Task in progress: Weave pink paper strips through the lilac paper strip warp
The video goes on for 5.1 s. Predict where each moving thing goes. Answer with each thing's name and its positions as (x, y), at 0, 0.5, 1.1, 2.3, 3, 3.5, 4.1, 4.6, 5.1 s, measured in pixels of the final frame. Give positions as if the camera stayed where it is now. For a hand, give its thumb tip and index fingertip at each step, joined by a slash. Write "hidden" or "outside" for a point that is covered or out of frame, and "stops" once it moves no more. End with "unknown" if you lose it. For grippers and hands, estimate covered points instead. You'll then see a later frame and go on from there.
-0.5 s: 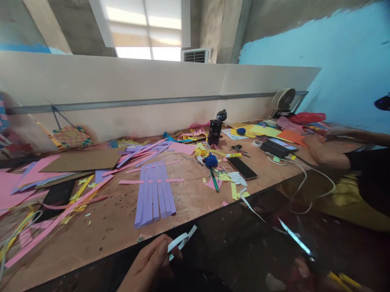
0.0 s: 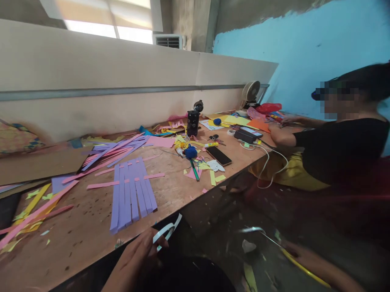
white tape roll: hidden (162, 237) (127, 230) (132, 188) (151, 155) (155, 151) (158, 148) (159, 151) (160, 152)
red and yellow handled scissors: hidden (263, 203) (201, 168) (202, 173) (202, 173) hidden hidden hidden hidden
length of white tape: hidden hidden hidden hidden (124, 158) (133, 155) (135, 158) (135, 161) (136, 162)

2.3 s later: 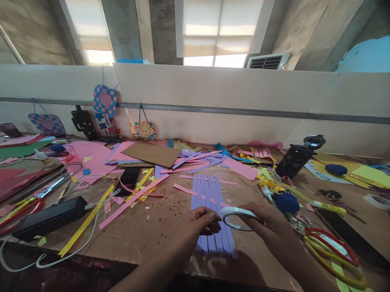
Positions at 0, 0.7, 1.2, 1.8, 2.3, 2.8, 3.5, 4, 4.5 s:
white tape roll: (238, 218) (244, 181) (244, 176) (243, 171) (241, 174) (241, 176) hidden hidden hidden
left hand: (219, 211)/(218, 223) (194, 166)/(189, 170) (191, 168)/(189, 171) (189, 172)/(189, 173) (188, 172)/(188, 175) (188, 172)/(188, 175) (187, 172)/(188, 174) (197, 174)/(199, 175) (210, 192)/(207, 179)
right hand: (238, 214)/(232, 218) (238, 172)/(236, 178) unknown

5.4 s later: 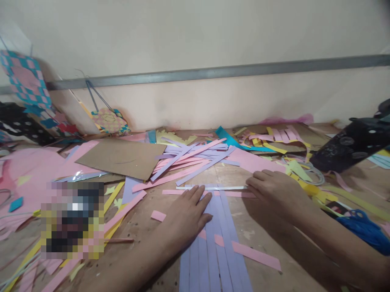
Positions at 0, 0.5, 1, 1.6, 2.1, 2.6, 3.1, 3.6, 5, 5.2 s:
length of white tape: (213, 188) (212, 188) (213, 187) (212, 187) (212, 187) (212, 187) (209, 190) (211, 188) (206, 190) (205, 190)
left hand: (209, 215)/(210, 195) (209, 216)/(209, 194) (215, 217)/(213, 192) (232, 217)/(227, 192) (235, 214)/(224, 198) (239, 215)/(230, 192) (204, 216)/(195, 190) (231, 220)/(224, 191) (232, 208)/(229, 193) (232, 208)/(229, 193)

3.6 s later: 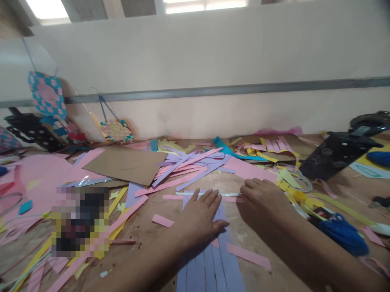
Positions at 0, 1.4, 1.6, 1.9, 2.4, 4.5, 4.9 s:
red and yellow handled scissors: hidden hidden outside (295, 275) (251, 242) hidden outside
length of white tape: (208, 194) (203, 195) (203, 195) (202, 194) (199, 193) (203, 194) (202, 193)
left hand: (227, 223)/(220, 197) (227, 212)/(225, 198) (227, 213)/(225, 198) (227, 213)/(224, 198) (227, 213)/(224, 198) (230, 211)/(225, 199) (230, 212)/(227, 200)

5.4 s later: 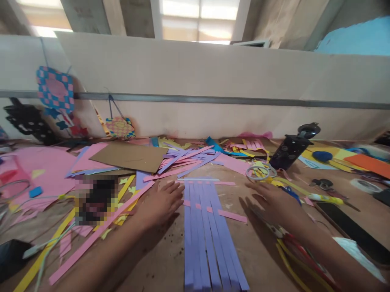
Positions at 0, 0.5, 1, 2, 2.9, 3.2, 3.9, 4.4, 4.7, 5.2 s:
pink paper strip: (208, 209) (201, 208) (200, 202) (200, 193) (200, 194) (200, 193) (203, 193) (199, 193) stops
left hand: (180, 200)/(186, 191) (176, 227)/(177, 205) (180, 221)/(177, 202) unknown
right hand: (254, 193)/(245, 185) (235, 240)/(224, 215) (231, 228)/(223, 207) (223, 213)/(220, 194) (224, 215)/(217, 195) (222, 214)/(216, 195) (221, 213)/(215, 195) (211, 206)/(204, 193) stops

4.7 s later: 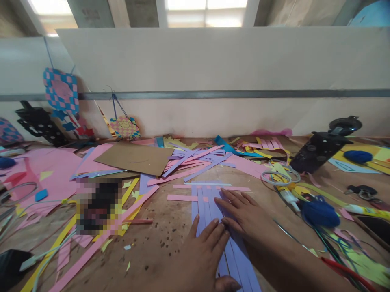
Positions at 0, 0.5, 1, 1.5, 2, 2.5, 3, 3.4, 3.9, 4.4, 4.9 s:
pink paper strip: (208, 199) (206, 199) (206, 199) (202, 194) (204, 194) (208, 196) (206, 193) (206, 193) (204, 193) stops
left hand: outside/(233, 231) outside/(232, 232) (236, 287)/(231, 235) (235, 285)/(228, 233) (240, 291)/(227, 235) (238, 291)/(231, 232) outside/(231, 232) (235, 286)/(230, 233) (238, 291)/(234, 233) (237, 290)/(233, 234) (240, 291)/(226, 237)
right hand: (224, 217)/(215, 201) (222, 217)/(214, 200) (218, 217)/(210, 199) (212, 215)/(204, 198) (212, 215)/(205, 198) (224, 220)/(217, 199) (221, 213)/(215, 195) (220, 211)/(213, 194) unknown

